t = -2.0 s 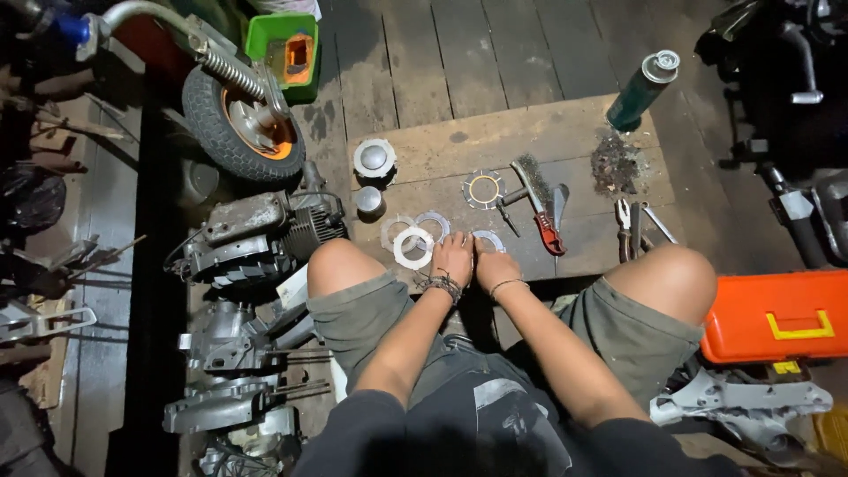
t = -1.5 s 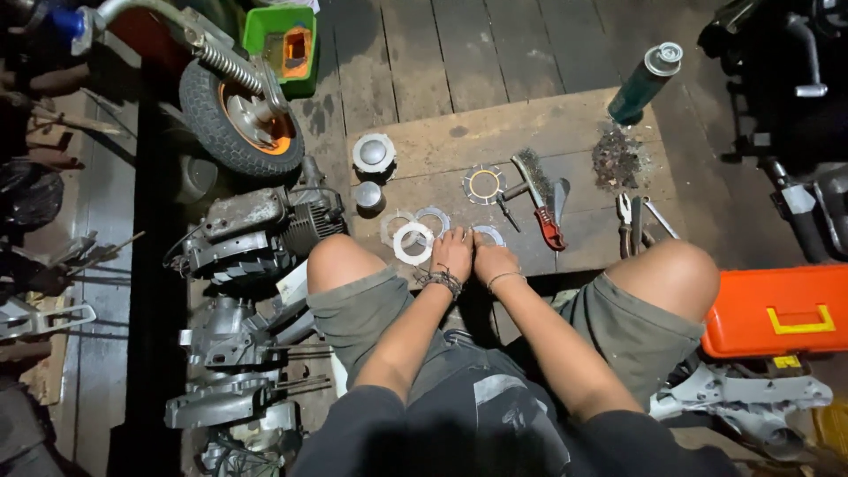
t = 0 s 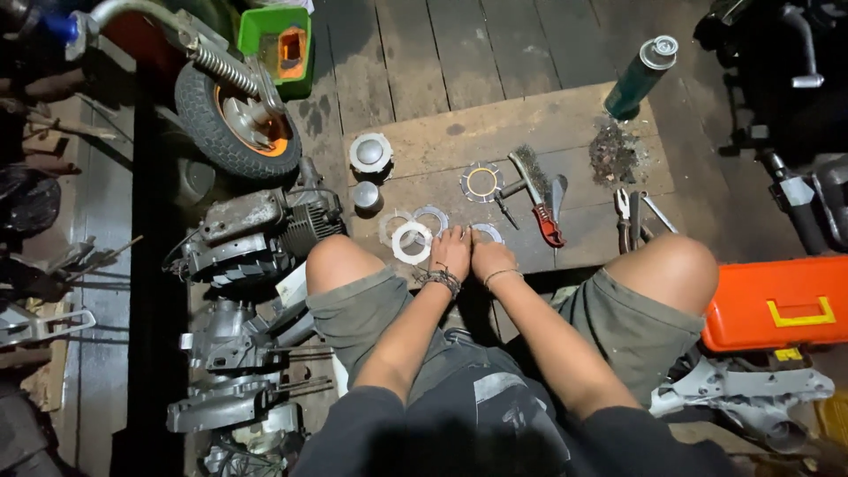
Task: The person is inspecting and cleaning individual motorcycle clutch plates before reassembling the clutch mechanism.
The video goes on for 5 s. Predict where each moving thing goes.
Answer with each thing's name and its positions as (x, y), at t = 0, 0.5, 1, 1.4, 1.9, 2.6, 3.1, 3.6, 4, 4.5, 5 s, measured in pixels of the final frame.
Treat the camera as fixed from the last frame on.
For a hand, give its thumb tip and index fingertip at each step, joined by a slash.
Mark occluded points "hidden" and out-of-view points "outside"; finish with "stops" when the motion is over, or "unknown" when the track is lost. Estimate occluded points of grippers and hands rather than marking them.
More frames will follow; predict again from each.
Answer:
dark-handled screwdriver: hidden hidden hidden hidden hidden hidden hidden hidden hidden (483, 231) (499, 216)
right hand: (482, 249)/(473, 233) (484, 252)/(475, 237) (483, 252)/(480, 249) (486, 252)/(482, 255) (485, 249)/(476, 237) (484, 249)/(478, 232) (484, 252)/(479, 246) (484, 249)/(477, 241) (486, 253)/(478, 240) (485, 242)/(488, 225) (489, 229)/(503, 215)

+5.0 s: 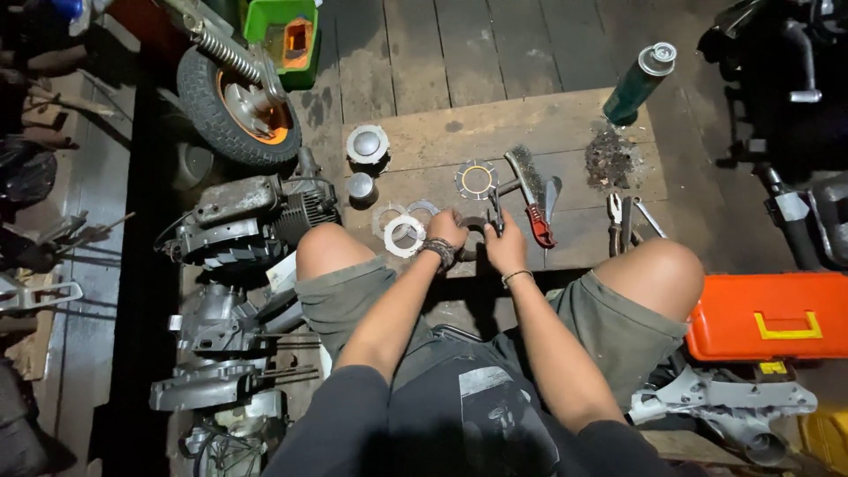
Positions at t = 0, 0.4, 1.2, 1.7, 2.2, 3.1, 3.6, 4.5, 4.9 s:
grey clutch plate ring: (472, 232) (476, 175) (509, 163) (500, 178) (485, 156) (503, 154) stops
dark-handled screwdriver: (497, 212) (530, 173) (565, 147) (552, 159) (564, 159) (550, 159) stops
left hand: (463, 227)/(457, 222) (460, 171)/(454, 158) (495, 155)/(482, 136) (465, 148)/(471, 154) (471, 160)/(473, 157) (471, 178)/(469, 175) (473, 173)/(474, 179) (475, 178)/(474, 184) (474, 181)/(473, 186)
right hand: (487, 225)/(502, 212) (514, 187)/(535, 161) (538, 169)/(565, 127) (529, 182)/(553, 143) (539, 175)/(564, 145) (526, 178)/(544, 148) (527, 175)/(546, 143) (526, 179)/(545, 146) (527, 182)/(543, 148)

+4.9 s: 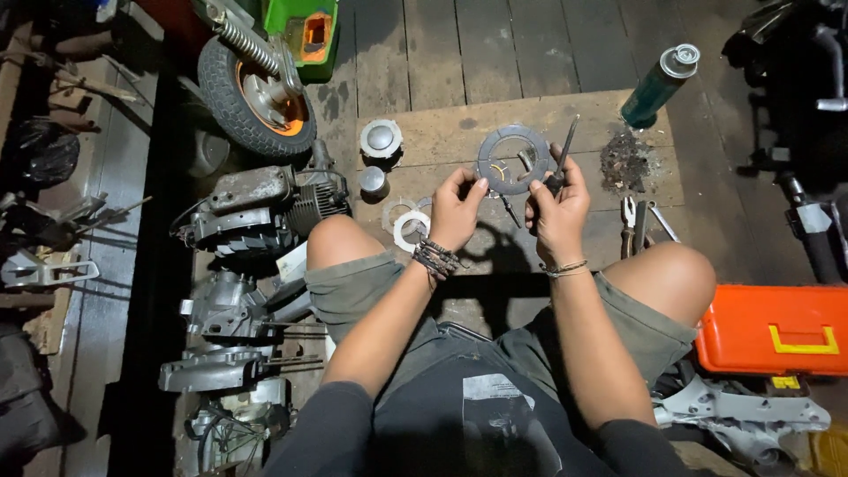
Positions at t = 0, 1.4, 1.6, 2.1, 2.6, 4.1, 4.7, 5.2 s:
grey clutch plate ring: (513, 159) (486, 224) (489, 223) (488, 227) (490, 223) (487, 234) stops
dark-handled screwdriver: (560, 162) (511, 211) (510, 211) (503, 225) (489, 230) hidden hidden hidden
left hand: (483, 181)/(482, 186) (479, 246)/(479, 219) (477, 247)/(479, 225) (471, 241)/(475, 221) (472, 238)/(476, 213) (467, 247)/(473, 224) stops
right hand: (536, 184)/(555, 150) (506, 231)/(512, 211) (507, 229)/(514, 212) (500, 237)/(506, 216) (495, 248)/(488, 223) (484, 254)/(481, 233) (492, 255)/(487, 238) (488, 248)/(482, 237)

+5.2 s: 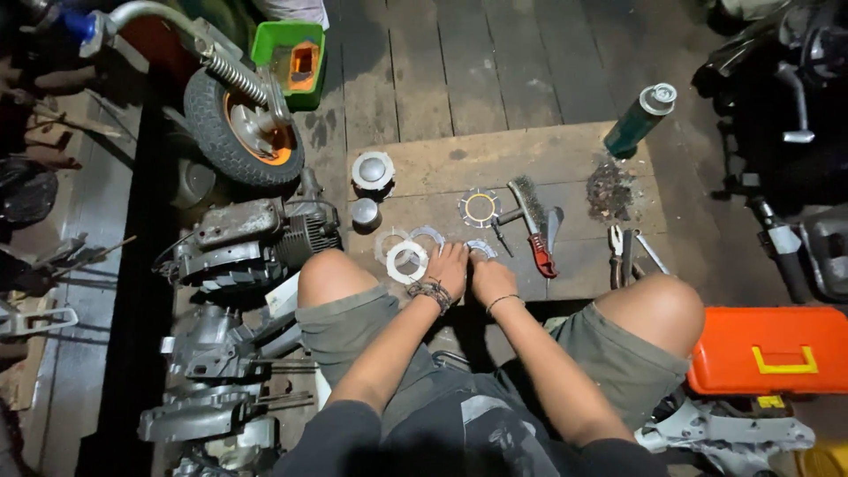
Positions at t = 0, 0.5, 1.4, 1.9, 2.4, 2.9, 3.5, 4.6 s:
right hand: (481, 269)/(473, 257) (484, 272)/(474, 260) (484, 270)/(473, 259) (480, 267)/(473, 264) (483, 271)/(477, 269) (479, 266)/(471, 257) (482, 270)/(481, 275) (480, 268)/(476, 268)

